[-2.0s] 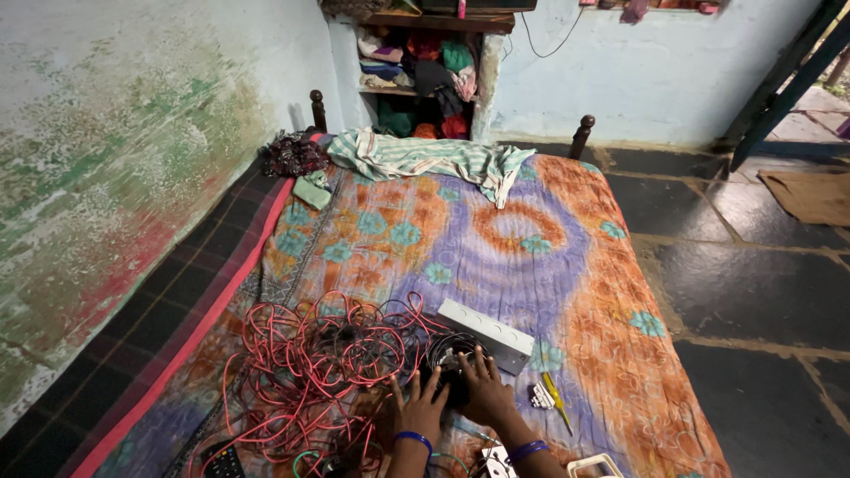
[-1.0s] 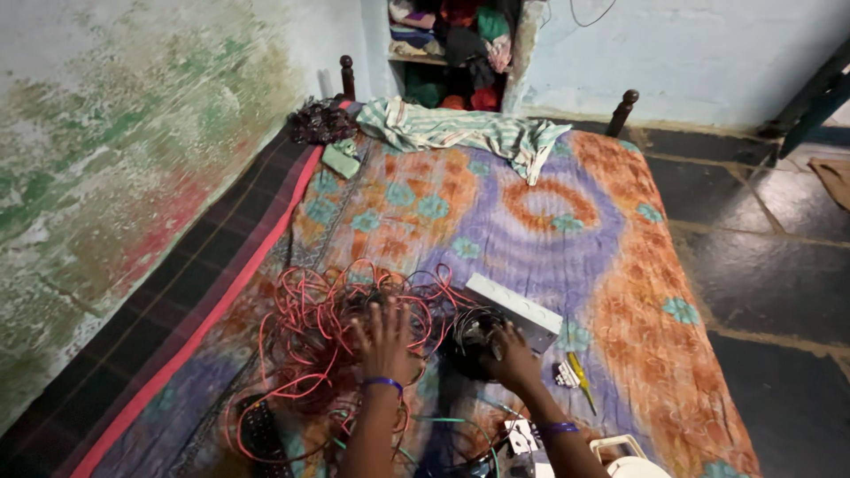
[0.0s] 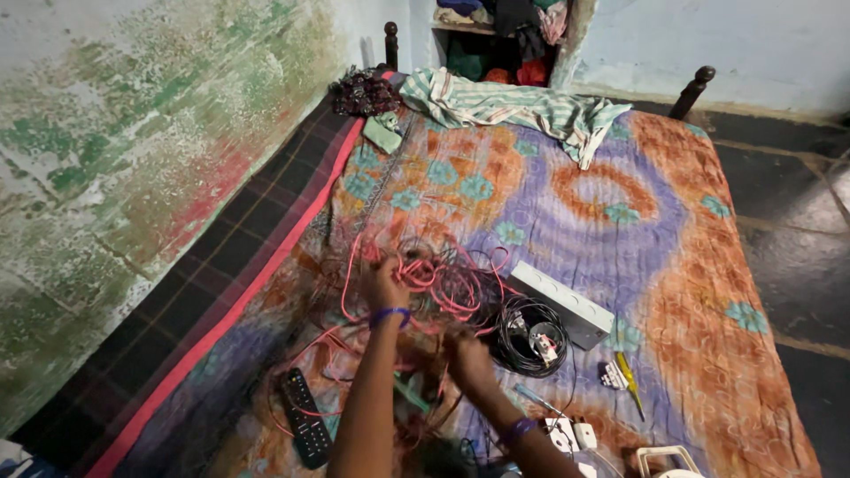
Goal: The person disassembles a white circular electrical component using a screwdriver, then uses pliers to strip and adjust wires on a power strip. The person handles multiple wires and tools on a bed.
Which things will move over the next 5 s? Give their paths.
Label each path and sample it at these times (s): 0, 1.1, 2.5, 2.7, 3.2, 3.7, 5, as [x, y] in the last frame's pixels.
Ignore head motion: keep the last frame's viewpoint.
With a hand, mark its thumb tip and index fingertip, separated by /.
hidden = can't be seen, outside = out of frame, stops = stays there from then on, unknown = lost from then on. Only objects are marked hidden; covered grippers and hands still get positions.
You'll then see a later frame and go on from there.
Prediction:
tangle of red wire: [414, 285] [412, 259] stops
white socket and switch pieces: [568, 434] [568, 434] [568, 434] [568, 434] [596, 399] [643, 390] [643, 390]
left hand: [397, 281]/[398, 265] outside/[492, 436] [470, 351]/[474, 338] [471, 345]/[474, 329] [470, 348]/[468, 340] [463, 462]/[456, 455] [607, 299]/[599, 320]
right hand: [450, 346]/[449, 339] [515, 477]/[502, 446] [563, 353]/[560, 341] [604, 388]/[610, 395] [594, 404]/[595, 386] [617, 335]/[625, 316] [581, 397]/[603, 372]

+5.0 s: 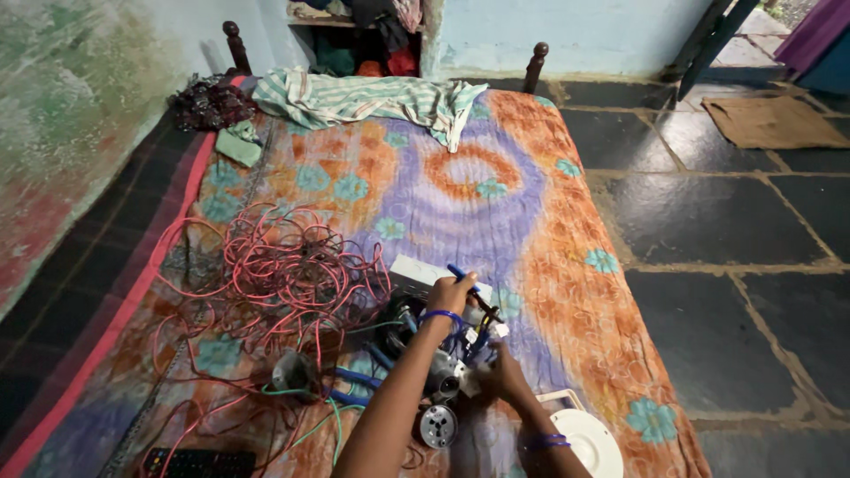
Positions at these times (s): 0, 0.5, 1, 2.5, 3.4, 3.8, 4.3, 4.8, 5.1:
white round extension reel: [588, 443] [588, 443] [588, 443] [588, 443] [580, 443] [579, 445] [533, 325] [390, 237] [390, 228]
yellow screwdriver: [485, 340] [485, 340] [485, 340] [521, 322] [660, 389] [639, 440] [597, 324] hidden hidden
blue-handled wire stripper: [481, 308] [480, 295] [535, 310] [551, 313] [556, 322] stops
grey metal socket box: [422, 279] [422, 279] [422, 279] [422, 279] [422, 279] [422, 279] [422, 279] [450, 284] [479, 258]
dull blue-handled cutter: [388, 348] [388, 348] [412, 325] [416, 342] stops
left hand: [475, 274]/[474, 295] [468, 272]/[472, 290] [461, 361]/[455, 341] [477, 395]/[484, 369] [562, 424]/[541, 416] [560, 416]/[540, 399] [512, 294]/[493, 292] [369, 235]/[365, 244] [368, 228]/[369, 237]
right hand: [474, 370]/[491, 341] [506, 326]/[510, 299] [547, 315]/[543, 298] [533, 323]/[531, 316] [635, 392]/[619, 372] [592, 412]/[596, 427] [561, 293]/[563, 307] [460, 307]/[461, 276] [506, 294]/[520, 270]

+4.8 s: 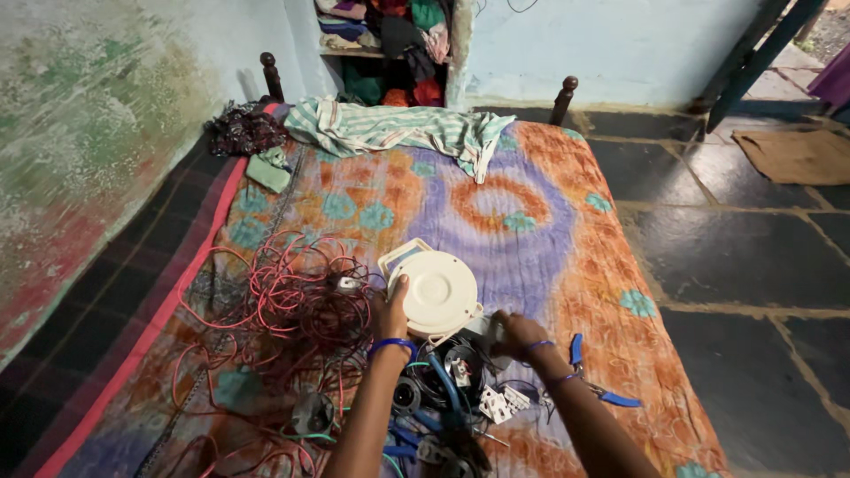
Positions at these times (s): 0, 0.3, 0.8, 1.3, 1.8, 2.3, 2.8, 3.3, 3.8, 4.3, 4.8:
white round extension reel: [433, 291] [435, 282] [499, 287] [543, 369] [555, 403] [562, 402] [560, 401] [561, 402] [559, 398] stops
yellow screwdriver: hidden hidden hidden hidden hidden [659, 361] [596, 429] [594, 432] [592, 426] [585, 431] [578, 431]
grey metal socket box: [486, 332] [521, 309] [543, 421] [570, 462] stops
left hand: [403, 277]/[398, 285] [403, 271]/[403, 278] [464, 268]/[462, 277] [519, 340]/[509, 342] [537, 373]/[514, 357] [555, 455]/[536, 371] [551, 448]/[539, 380] [551, 449]/[540, 381] [562, 444]/[555, 404] [561, 440]/[558, 433] [567, 441]/[560, 430]
right hand: [493, 354]/[494, 320] [545, 344]/[559, 318] [562, 440]/[552, 458] [587, 422]/[587, 415] [609, 400]/[601, 377] [667, 352]/[655, 326] [615, 429]/[614, 413] [602, 430]/[605, 416] [584, 432]/[591, 415] [604, 428]/[585, 406] [588, 424]/[596, 416]

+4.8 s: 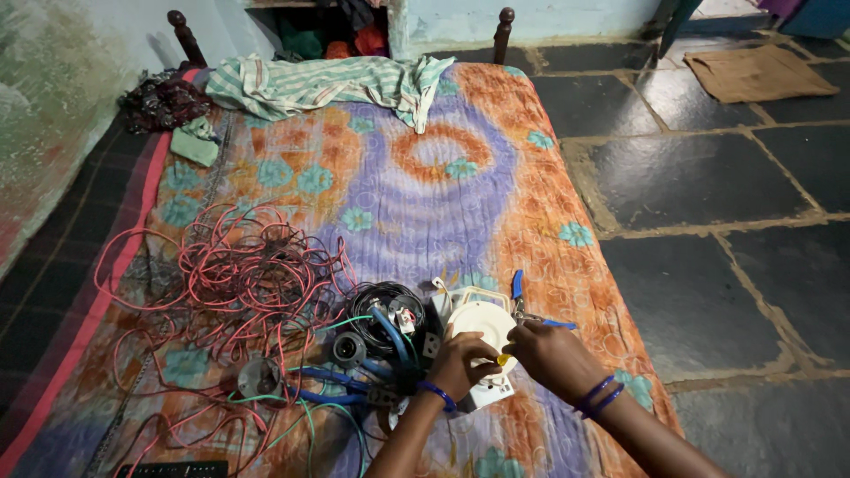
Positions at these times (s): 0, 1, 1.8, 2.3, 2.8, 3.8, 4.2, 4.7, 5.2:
white round extension reel: [482, 331] [481, 331] [481, 332] [481, 331] [483, 332] [482, 338] [492, 340] [472, 317] [452, 328]
yellow screwdriver: [502, 360] [504, 362] [504, 360] [504, 359] [506, 360] [508, 368] [514, 377] [490, 367] [564, 321]
left hand: [499, 371]/[494, 362] [497, 374]/[495, 364] [499, 371]/[494, 364] [499, 369]/[497, 362] [493, 368]/[495, 363] [479, 346]/[449, 337] [484, 345]/[457, 336] [457, 322]/[446, 298] [434, 334]/[427, 308]
right hand: [509, 352]/[516, 344] [522, 354]/[507, 351] [514, 351]/[507, 343] [517, 355]/[507, 344] [508, 350]/[524, 346] [506, 369]/[507, 354] [523, 377]/[535, 375] [510, 384]/[509, 371] [558, 340]/[559, 322]

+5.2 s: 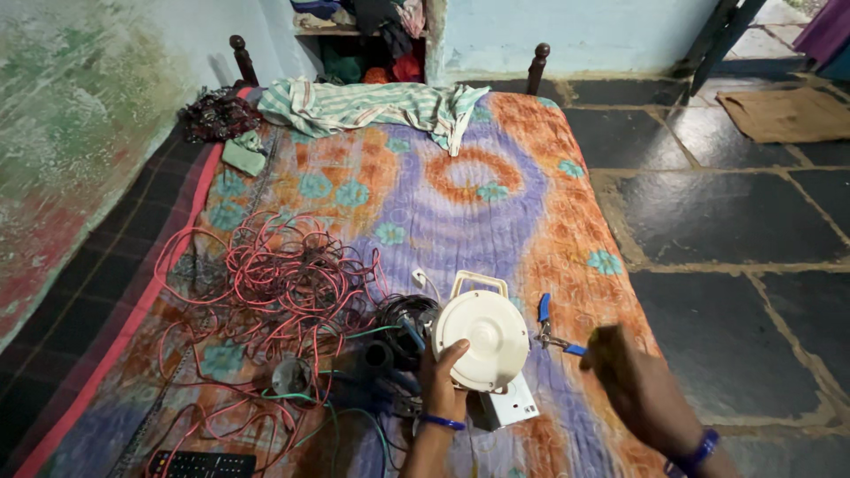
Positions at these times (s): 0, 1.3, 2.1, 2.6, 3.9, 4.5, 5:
white round extension reel: [481, 340] [502, 367] [506, 372] [506, 371] [504, 371] [502, 376] [506, 368]
yellow screwdriver: [592, 340] hidden [545, 364] [549, 364] hidden hidden [485, 385]
left hand: [464, 344]/[457, 320] [466, 363]/[471, 354] [476, 356]/[473, 343] [471, 352]/[474, 344] [478, 368]/[467, 381] [481, 376]/[469, 383] [478, 377]/[472, 389]
right hand: [586, 358]/[587, 341] [502, 411]/[519, 348] [534, 383]/[533, 338] [533, 383]/[543, 342] [511, 419]/[510, 351] [512, 423]/[503, 353] [479, 399]/[481, 385]

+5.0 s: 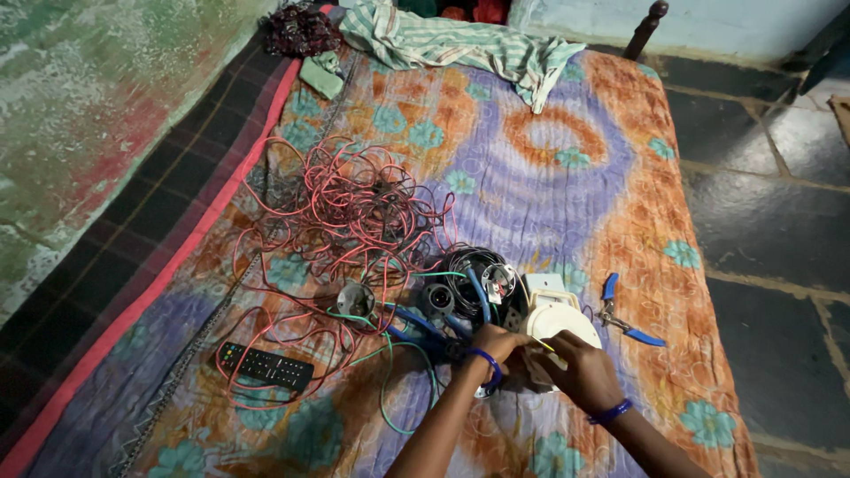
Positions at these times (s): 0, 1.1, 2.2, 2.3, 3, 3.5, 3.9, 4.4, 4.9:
yellow screwdriver: [546, 347] [531, 359] [551, 369] [550, 370] [597, 316] [597, 316] [590, 314] [605, 353] [619, 327]
left hand: [530, 337]/[520, 348] [524, 336]/[515, 345] [537, 336]/[526, 332] [538, 336]/[525, 331] [539, 325]/[534, 321] [540, 312]/[529, 316] [538, 312]/[531, 316] [531, 306]/[517, 313] [538, 327]/[529, 316]
right hand: [537, 358]/[541, 345] [534, 368]/[537, 348] [545, 377]/[539, 357] [544, 378]/[537, 358] [569, 324]/[583, 340] [568, 325]/[576, 331] [565, 325]/[568, 324] [578, 354]/[584, 373] [593, 337]/[595, 348]

